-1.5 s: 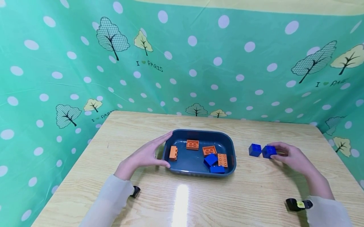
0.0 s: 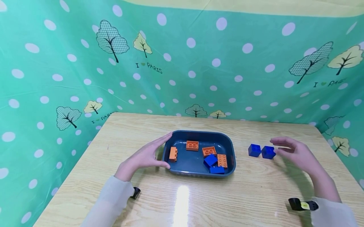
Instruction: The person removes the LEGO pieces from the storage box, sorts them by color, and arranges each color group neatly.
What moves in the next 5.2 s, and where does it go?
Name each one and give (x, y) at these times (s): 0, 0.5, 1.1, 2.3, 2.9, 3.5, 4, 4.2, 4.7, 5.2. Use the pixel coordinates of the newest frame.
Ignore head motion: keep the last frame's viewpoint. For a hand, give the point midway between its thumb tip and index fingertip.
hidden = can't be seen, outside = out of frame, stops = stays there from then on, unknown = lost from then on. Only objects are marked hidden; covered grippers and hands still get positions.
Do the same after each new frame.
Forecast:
blue square LEGO brick: (210, 160) (210, 160) (210, 160) (210, 160) (210, 160) (210, 160) (210, 160) (209, 161) (199, 163) (199, 163)
right hand: (273, 146) (271, 144) (262, 144) (237, 148) (221, 150) (211, 155) (210, 157) (208, 157) (197, 160) (199, 159)

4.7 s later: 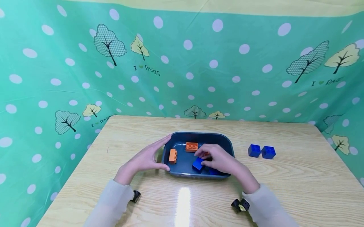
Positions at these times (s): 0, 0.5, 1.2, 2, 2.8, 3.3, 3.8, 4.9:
blue square LEGO brick: (198, 164) (199, 164) (197, 167) (195, 168) (195, 168) (195, 162) (202, 157) (225, 147)
right hand: (197, 161) (198, 160) (196, 165) (193, 168) (194, 167) (195, 161) (202, 154) (226, 145)

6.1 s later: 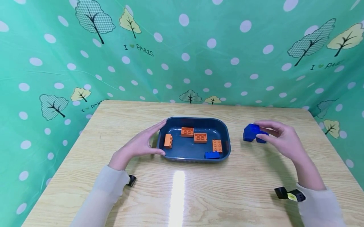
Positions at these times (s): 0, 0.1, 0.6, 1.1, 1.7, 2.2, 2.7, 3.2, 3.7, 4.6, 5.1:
blue square LEGO brick: (253, 131) (256, 130) (268, 130) (277, 131) (280, 132) (280, 135) (278, 136) stops
right hand: (256, 129) (259, 129) (273, 129) (282, 130) (285, 131) (285, 132) (282, 134) (280, 135) (280, 135) (281, 129) (268, 128)

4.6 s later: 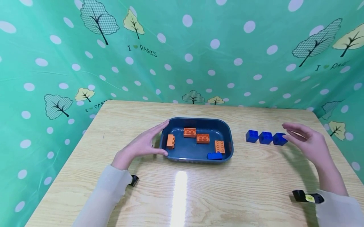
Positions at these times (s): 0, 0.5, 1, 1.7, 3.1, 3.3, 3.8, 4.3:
blue rectangular LEGO brick: (214, 156) (214, 156) (214, 156) (214, 156) (214, 156) (211, 156) (197, 155) (192, 156)
right hand: (285, 130) (272, 130) (251, 129) (227, 135) (208, 154) (204, 154) (194, 155) (191, 158)

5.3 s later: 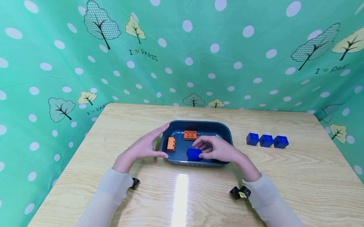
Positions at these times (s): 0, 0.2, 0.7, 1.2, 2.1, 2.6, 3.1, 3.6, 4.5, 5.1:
blue rectangular LEGO brick: (194, 154) (195, 152) (201, 148) (210, 143) (237, 137) (255, 135) (271, 134) (286, 135) (301, 139) (299, 142)
right hand: (194, 153) (195, 150) (200, 147) (210, 143) (238, 137) (258, 135) (274, 134) (290, 135) (305, 138) (303, 141)

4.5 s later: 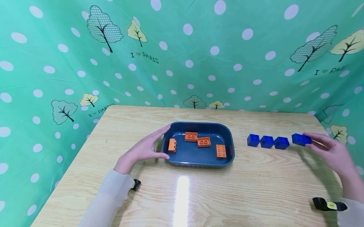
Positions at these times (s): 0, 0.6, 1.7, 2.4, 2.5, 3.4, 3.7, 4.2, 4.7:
blue rectangular LEGO brick: (301, 140) (300, 143) (297, 146) stops
right hand: (305, 139) (303, 141) (300, 145) (301, 143) (302, 143) (299, 141) (294, 140) (279, 139) (254, 133)

